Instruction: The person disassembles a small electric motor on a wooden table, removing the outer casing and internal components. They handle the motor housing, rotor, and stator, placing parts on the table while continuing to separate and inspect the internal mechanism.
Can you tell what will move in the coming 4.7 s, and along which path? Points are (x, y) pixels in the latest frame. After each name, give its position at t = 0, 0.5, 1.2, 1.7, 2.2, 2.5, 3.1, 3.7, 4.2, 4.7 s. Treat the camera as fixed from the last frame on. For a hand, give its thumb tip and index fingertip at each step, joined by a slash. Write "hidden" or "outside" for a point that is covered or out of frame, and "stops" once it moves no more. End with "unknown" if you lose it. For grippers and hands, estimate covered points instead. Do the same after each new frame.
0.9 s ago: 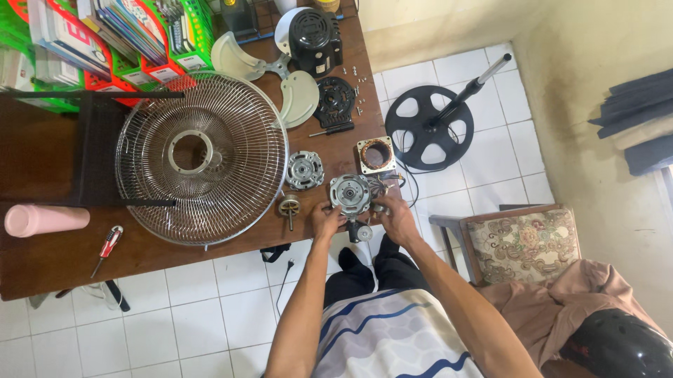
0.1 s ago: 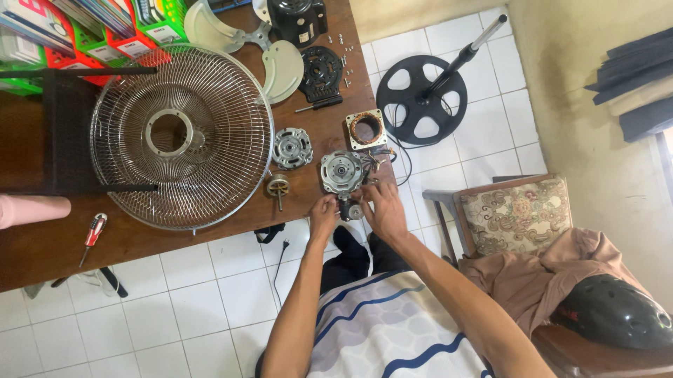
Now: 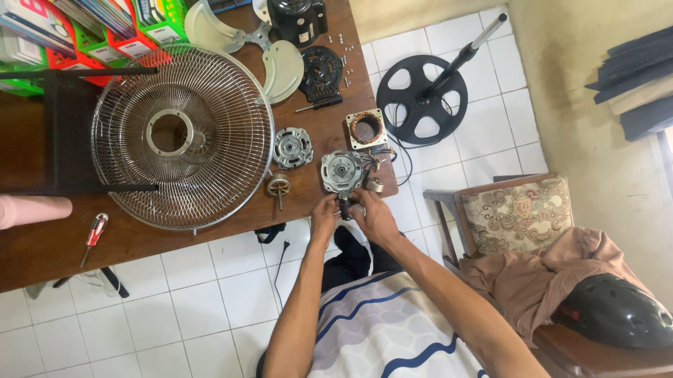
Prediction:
silver motor housing with black pivot bracket: (342, 172) (343, 171) (355, 168) (379, 162) (387, 169) (387, 169) (380, 169) (346, 165) (340, 168) (340, 167)
left hand: (332, 202)/(337, 197) (332, 209)/(343, 199) (341, 181)/(349, 176) (375, 182)/(363, 163) (383, 197)/(371, 169) (376, 207)/(359, 172) (385, 206)/(364, 173) (344, 187)/(341, 175) (336, 186)/(329, 179) (337, 184)/(333, 180)
right hand: (351, 209)/(355, 188) (352, 193)/(353, 191) (371, 192)/(364, 188) (391, 168)/(384, 168) (402, 170)/(392, 171) (405, 172)/(395, 171) (384, 170)/(376, 177) (347, 178)/(341, 171) (353, 208)/(358, 191) (345, 214)/(354, 194)

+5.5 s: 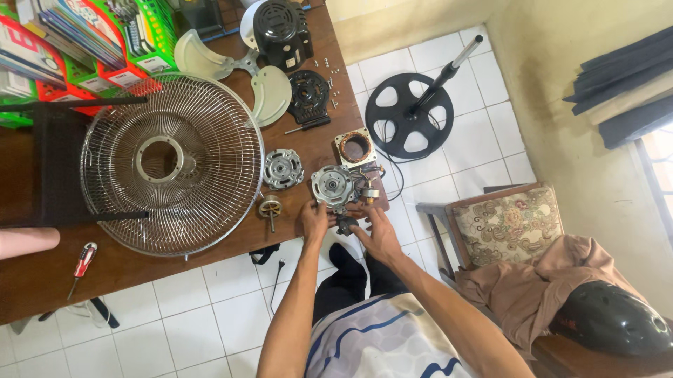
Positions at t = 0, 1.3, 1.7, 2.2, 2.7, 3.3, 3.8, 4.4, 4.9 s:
left hand: (324, 201)/(321, 200) (320, 200)/(311, 196) (324, 207)/(310, 190) (325, 210)/(311, 190) (332, 202)/(317, 184) (345, 179)/(334, 167) (358, 162)/(342, 145) (356, 182)/(336, 159) (341, 182)/(339, 160)
right hand: (352, 227)/(358, 205) (350, 211)/(350, 191) (352, 215)/(344, 192) (358, 210)/(356, 192) (381, 204)/(382, 183) (399, 173)/(398, 155) (371, 156)/(376, 145) (361, 153)/(372, 145) (377, 150)/(382, 147)

